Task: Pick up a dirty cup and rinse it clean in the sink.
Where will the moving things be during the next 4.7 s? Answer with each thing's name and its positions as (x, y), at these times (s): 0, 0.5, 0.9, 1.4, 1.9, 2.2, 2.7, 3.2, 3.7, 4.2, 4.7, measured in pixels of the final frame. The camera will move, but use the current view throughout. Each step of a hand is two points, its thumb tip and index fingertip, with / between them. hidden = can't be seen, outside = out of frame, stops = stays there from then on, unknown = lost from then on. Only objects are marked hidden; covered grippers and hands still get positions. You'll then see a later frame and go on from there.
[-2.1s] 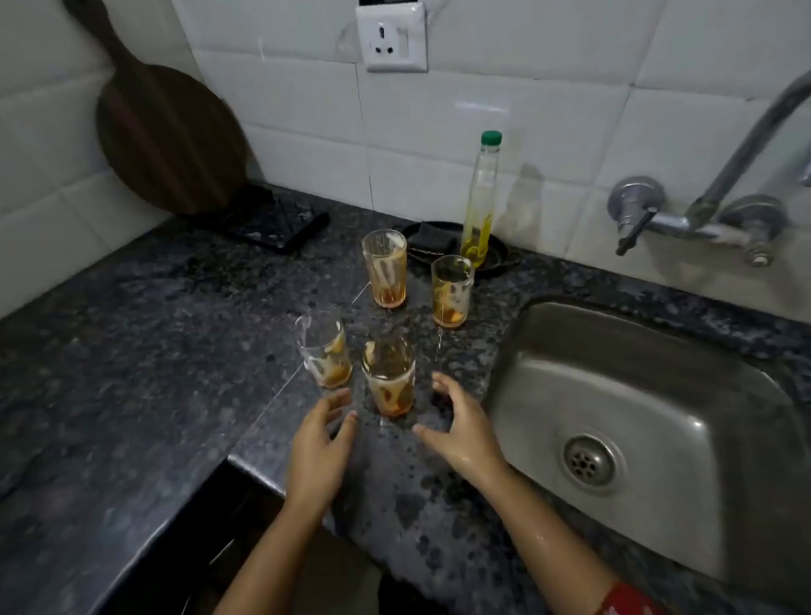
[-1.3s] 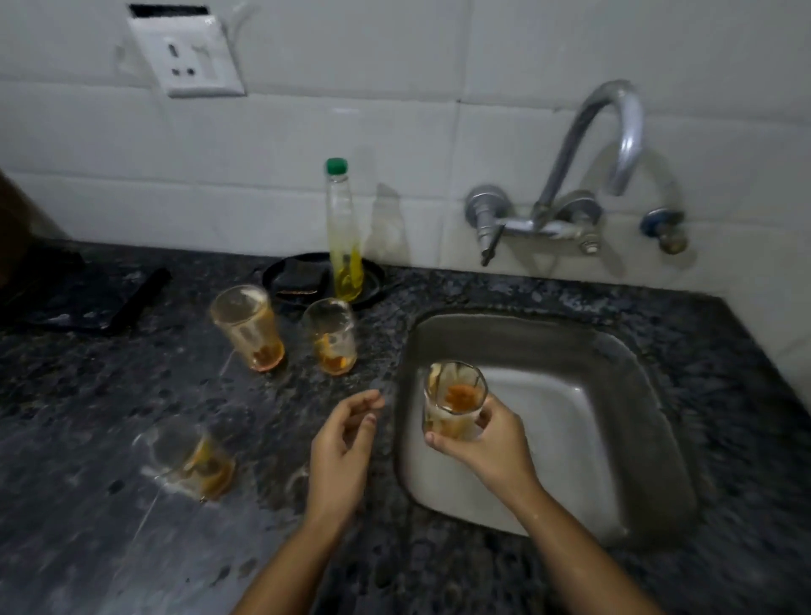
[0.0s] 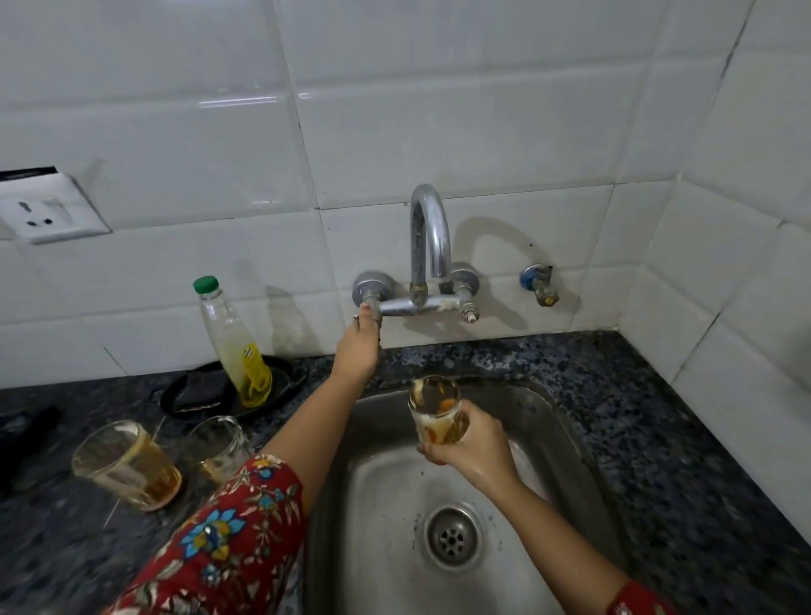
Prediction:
clear drinking glass: (437, 411) (424, 403) (427, 418) (432, 413) (438, 427) (434, 414) (437, 421) (433, 424) (407, 470) (425, 453) (434, 432)
left hand: (366, 299)/(382, 328) (440, 448)/(439, 410) (432, 448)/(432, 403) (457, 425)/(448, 393) (460, 441)/(458, 407) (459, 433)/(455, 401) (465, 440)/(460, 406) (452, 453)/(458, 405) (385, 470)/(402, 432) (412, 490)/(428, 450) (451, 466)/(454, 418)
right hand: (418, 450)/(436, 420) (419, 421)/(429, 379) (459, 426)/(433, 424) (449, 436)/(454, 437) (473, 431)/(465, 435) (460, 423)/(456, 424) (473, 430)/(464, 431) (467, 433)/(453, 438) (417, 487)/(400, 465) (458, 481)/(413, 466) (460, 441)/(452, 444)

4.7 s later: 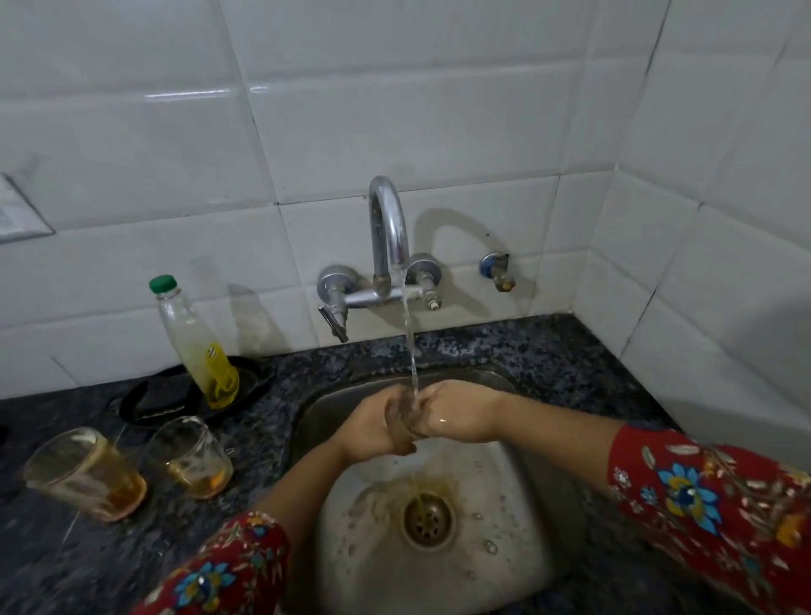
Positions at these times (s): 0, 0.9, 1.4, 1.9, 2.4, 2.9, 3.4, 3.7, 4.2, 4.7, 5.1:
clear drinking glass: (403, 416) (416, 400) (406, 398) (391, 437) (383, 466) (415, 415) (411, 419) (399, 425) (407, 414) stops
left hand: (420, 446)/(422, 402) (438, 429)/(432, 391) (436, 415)/(429, 386) (401, 463)/(390, 420) (355, 475)/(371, 438) (430, 447)/(416, 417) (438, 432)/(428, 406) (422, 435)/(426, 416) (436, 426)/(428, 401) (434, 425)/(417, 386) (407, 439)/(396, 395)
right hand: (428, 423)/(421, 427) (436, 416)/(428, 417) (429, 418)/(423, 420) (409, 467)/(387, 450) (407, 472)/(391, 468) (418, 383)/(426, 397) (413, 378)/(423, 395) (410, 382)/(410, 401) (406, 359)/(412, 385) (400, 355)/(409, 381) (414, 379)/(398, 401)

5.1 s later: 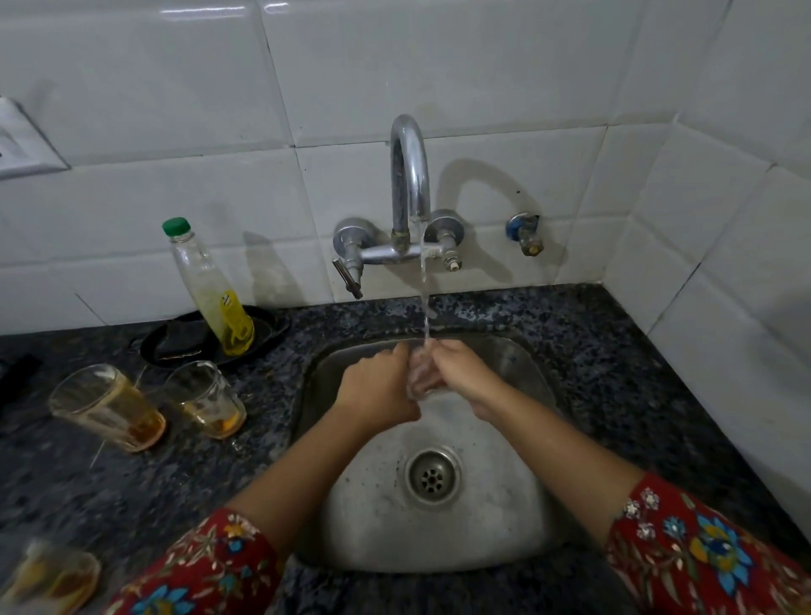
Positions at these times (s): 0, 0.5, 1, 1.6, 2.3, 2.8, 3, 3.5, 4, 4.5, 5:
clear drinking glass: (417, 374) (396, 417) (415, 361) (414, 344) (434, 382) (431, 381) (431, 378) (401, 343) (438, 390) (435, 384) (412, 396)
left hand: (416, 400)/(407, 355) (411, 384)/(421, 413) (422, 332)/(453, 339) (421, 316)/(431, 326) (440, 328)/(451, 328) (451, 337)/(452, 334) (420, 324)/(424, 336) (377, 321)/(409, 340) (460, 346)/(456, 347) (362, 270)/(331, 258) (368, 282)/(331, 259)
right hand: (427, 340)/(408, 362) (430, 397)/(419, 403) (422, 365)/(410, 321) (405, 379)/(405, 376) (409, 402)/(406, 388) (407, 392)/(401, 381) (413, 387)/(420, 368) (382, 345)/(417, 318) (415, 405)/(421, 371) (410, 405)/(427, 371) (392, 413)/(421, 376)

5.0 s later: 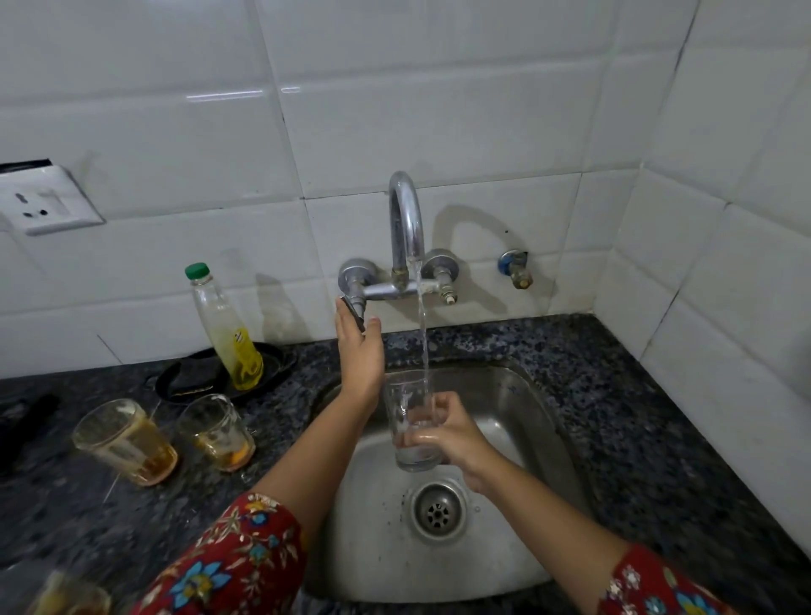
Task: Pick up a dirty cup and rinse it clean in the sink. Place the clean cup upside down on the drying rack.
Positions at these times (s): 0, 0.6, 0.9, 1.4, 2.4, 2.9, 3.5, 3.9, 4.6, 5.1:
clear drinking glass: (414, 422) (449, 438) (465, 420) (457, 422) outside outside outside stops
left hand: (371, 316)/(337, 296) (413, 397)/(390, 362) (426, 428)/(419, 403) (400, 432)/(396, 410) outside outside outside outside outside outside
right hand: (395, 439)/(422, 403) (439, 450)/(454, 415) (444, 432)/(475, 382) (445, 420)/(471, 395) outside outside outside outside (80, 614)/(55, 554) outside/(45, 551)

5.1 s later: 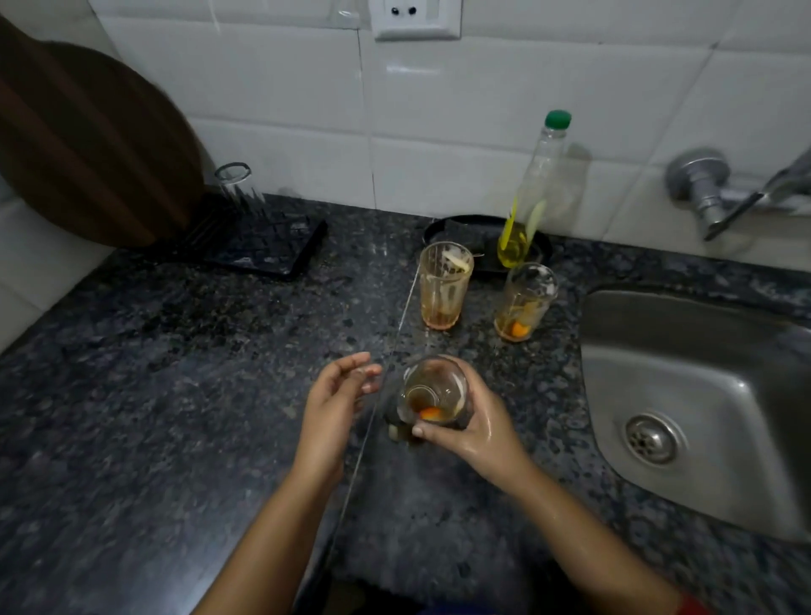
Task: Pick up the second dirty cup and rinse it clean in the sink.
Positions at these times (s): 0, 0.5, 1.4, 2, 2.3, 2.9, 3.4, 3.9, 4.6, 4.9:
clear drinking glass: (433, 394) (701, 396) outside (797, 337) (780, 321) (755, 337) (753, 330) (748, 336) (755, 357) (703, 389)
left hand: (363, 368)/(372, 356) (617, 352)/(625, 343) (771, 178)/(714, 228) (755, 359)/(731, 290) (772, 363)/(781, 332) (757, 372)/(775, 325) (787, 354)/(777, 325) (774, 376)/(772, 318) (742, 392)/(741, 334) (669, 386)/(685, 349)
right hand: (413, 426)/(430, 360) (673, 422)/(705, 363) (796, 369)/outside (783, 357)/(807, 314) (802, 346)/outside outside/(795, 354) (789, 365)/(773, 354) (786, 351)/(774, 351) (775, 385)/(737, 372) (728, 419)/(716, 389)

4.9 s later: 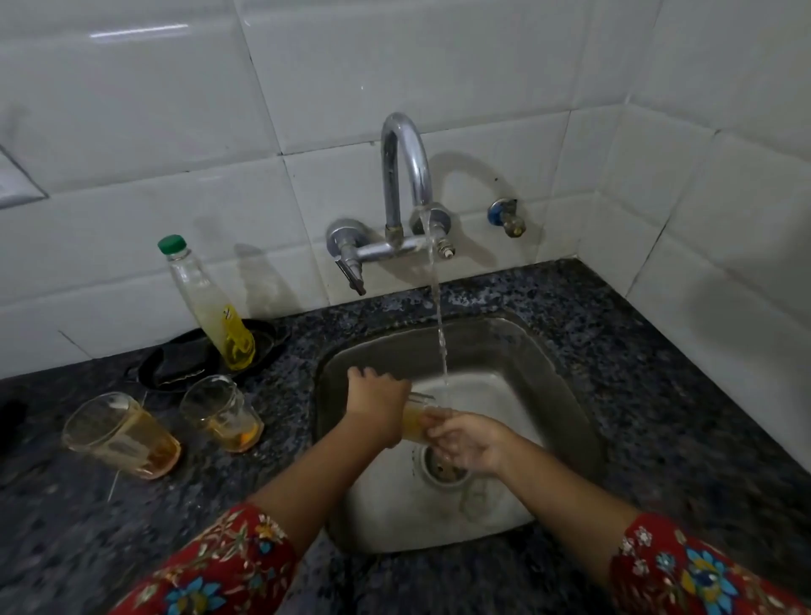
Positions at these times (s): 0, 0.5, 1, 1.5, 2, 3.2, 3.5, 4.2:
clear drinking glass: (416, 417) (435, 366) (432, 362) (427, 344) (423, 345) (417, 377) (439, 347) (424, 360)
left hand: (389, 428)/(397, 385) (442, 403)/(441, 357) (447, 390)/(446, 345) (448, 354)/(434, 328) (450, 372)/(437, 332) (439, 402)/(437, 374) (458, 373)/(438, 347) (444, 363)/(453, 346)
right hand: (429, 440)/(417, 415) (451, 369)/(446, 376) (458, 363)/(453, 370) (448, 371)/(445, 381) (448, 363)/(447, 373) (450, 355)/(442, 375) (436, 315)/(438, 338) (432, 316)/(432, 340)

